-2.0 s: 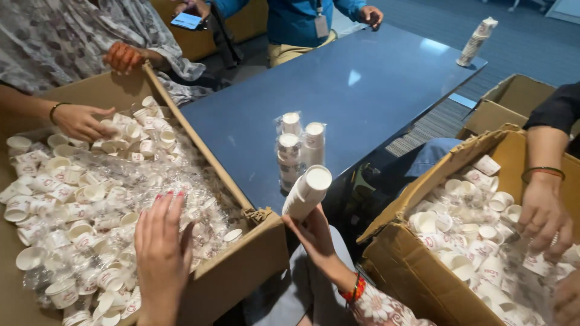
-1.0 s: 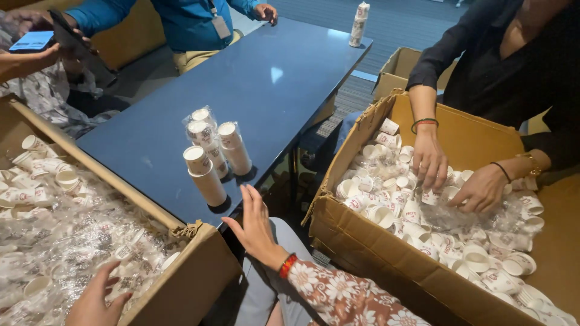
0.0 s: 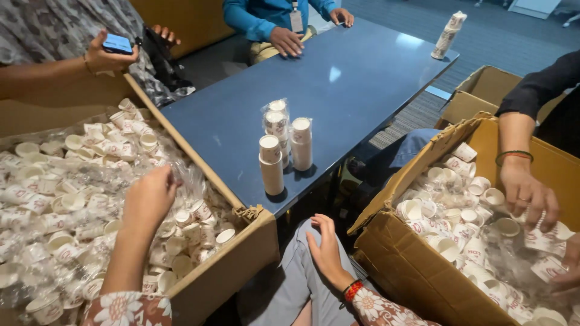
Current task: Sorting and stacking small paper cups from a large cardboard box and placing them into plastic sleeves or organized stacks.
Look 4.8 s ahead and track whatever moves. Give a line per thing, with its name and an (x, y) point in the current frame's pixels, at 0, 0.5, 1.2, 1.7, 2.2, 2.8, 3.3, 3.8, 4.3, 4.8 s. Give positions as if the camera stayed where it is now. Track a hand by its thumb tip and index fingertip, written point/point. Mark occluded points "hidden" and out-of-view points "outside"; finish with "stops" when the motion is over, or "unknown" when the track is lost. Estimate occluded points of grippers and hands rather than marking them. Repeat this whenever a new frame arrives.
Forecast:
tall stack of paper cups: (271, 165) (271, 165) (271, 165) (271, 165) (271, 165) (271, 165) (271, 165) (271, 165) (265, 161) (285, 195)
clear plastic sleeve: (184, 177) (100, 219) (321, 287) (325, 279) (326, 263) (290, 155) (249, 115) (260, 137) (263, 153) (291, 203)
left hand: (178, 183)/(168, 182) (115, 225)/(96, 235) outside/(295, 319) (301, 264)/(296, 264) (310, 258)/(309, 257) (260, 146)/(265, 151) (254, 139)/(255, 141) (255, 158)/(253, 158) (258, 170)/(264, 168) (271, 165)/(266, 165)
right hand: (308, 233)/(313, 218) (307, 217)/(314, 198) (304, 236)/(298, 235) (305, 232)/(305, 229) (324, 219)/(321, 217) (302, 152)/(293, 146) (283, 147)/(281, 150) (280, 166)/(283, 168) (281, 178)/(285, 181) (287, 177)/(291, 172)

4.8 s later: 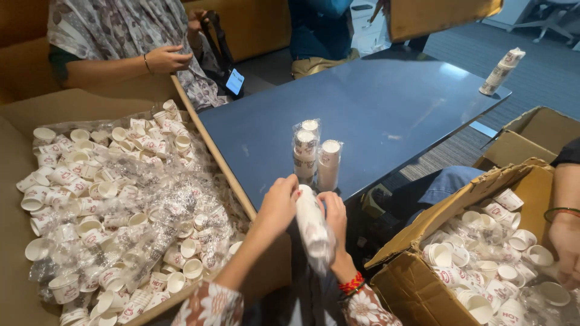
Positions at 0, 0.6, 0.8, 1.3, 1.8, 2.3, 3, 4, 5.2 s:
tall stack of paper cups: (313, 225) outside outside (295, 284) outside (256, 306) outside (327, 289) (331, 169)
clear plastic sleeve: (314, 231) outside outside (319, 273) (269, 318) (266, 302) outside (333, 289) (330, 169)
right hand: (313, 204)/(319, 200) outside/(280, 321) (264, 325)/(268, 321) (318, 259)/(314, 255) (279, 313)/(279, 307) outside (299, 294)/(296, 294) (278, 314)/(289, 270) (318, 229)/(327, 213)

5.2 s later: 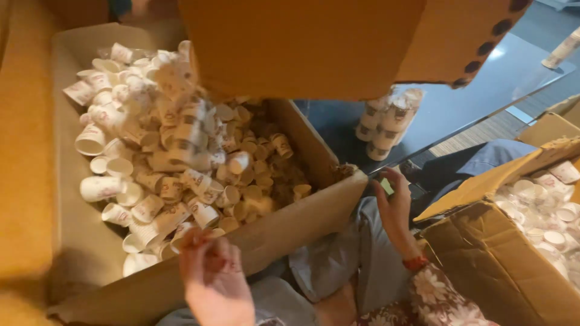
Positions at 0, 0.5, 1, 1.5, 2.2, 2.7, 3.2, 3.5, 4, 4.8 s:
plastic-wrapped cup stack: hidden hidden hidden (255, 110) (318, 25) (329, 82) (323, 90) stops
plastic-wrapped cup stack: hidden hidden hidden hidden (269, 165) (269, 165) (269, 165) (269, 165) (252, 170) (330, 102)
left hand: (200, 246)/(200, 232) (86, 279)/(84, 277) (98, 260)/(98, 258) (111, 260)/(106, 260) (189, 218)/(193, 209) (192, 212)/(196, 201) (197, 209)/(199, 197) (201, 208)/(204, 196) stops
right hand: (376, 181)/(388, 168) (307, 178)/(301, 168) (215, 180)/(202, 171) (259, 150)/(250, 137) (305, 55)/(324, 30) (325, 73)/(339, 56) (265, 112)/(265, 91) (264, 169)/(263, 132) (245, 173)/(246, 144) (336, 95)/(347, 72)

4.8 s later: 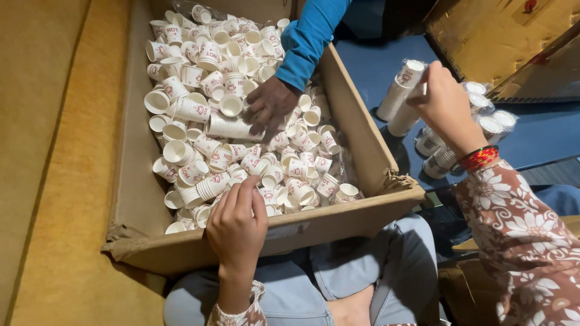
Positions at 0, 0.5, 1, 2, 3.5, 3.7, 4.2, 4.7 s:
plastic-wrapped cup stack: (412, 109) (414, 109) (396, 97) stops
left hand: (251, 189)/(255, 178) (254, 189)/(256, 177) (212, 189)/(209, 176) (258, 196)/(227, 156) (262, 192)/(218, 158) (263, 194)/(226, 161) (262, 194)/(228, 161) (259, 194)/(230, 158)
right hand: (409, 97)/(429, 75) (433, 92)/(444, 84) (366, 99)/(374, 78) (245, 175)/(237, 159) (245, 139)/(239, 151) (258, 159)/(254, 153) (275, 180)/(268, 178) (265, 140)/(242, 125)

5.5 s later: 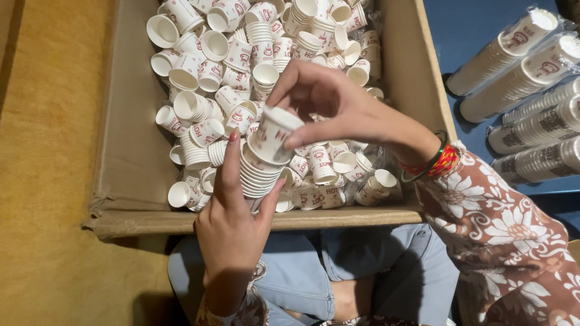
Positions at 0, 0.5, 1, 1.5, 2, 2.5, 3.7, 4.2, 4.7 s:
stack of nested paper cups: (259, 174) (262, 172) (267, 171) (268, 170) (262, 174) (261, 174) (248, 150) (255, 144) (262, 143)
white printed paper cup: (275, 134) (267, 152) (272, 151) (272, 151) (266, 155) hidden hidden hidden hidden
left hand: (281, 182)/(233, 139) (284, 185)/(231, 140) (288, 186)/(236, 140) (290, 186)/(240, 141) (285, 188)/(235, 146) (286, 189)/(223, 150) (268, 169)/(202, 156) (274, 165)/(209, 145) (276, 169)/(219, 145)
right hand: (292, 143)/(271, 107) (334, 110)/(337, 103) (318, 131)/(316, 127) (319, 113)/(322, 111) (318, 114)/(321, 107) (274, 151)/(262, 140) unknown

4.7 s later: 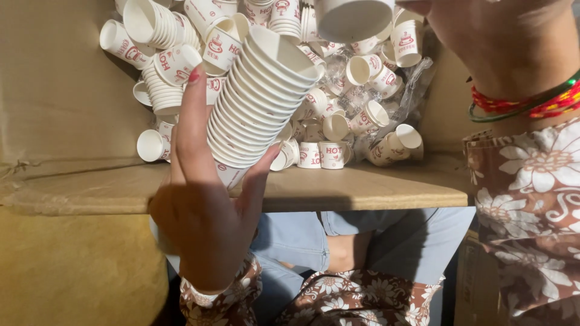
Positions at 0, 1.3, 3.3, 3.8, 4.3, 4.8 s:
stack of nested paper cups: (258, 104) (267, 145) (233, 92) (250, 127) (207, 134) (256, 127)
short stack of paper cups: hidden hidden hidden hidden (295, 116) outside
left hand: (272, 145)/(191, 94) (249, 192)/(214, 114) (238, 154)/(172, 110) (260, 185)/(133, 107) (222, 191)/(131, 117) (218, 174)/(172, 101)

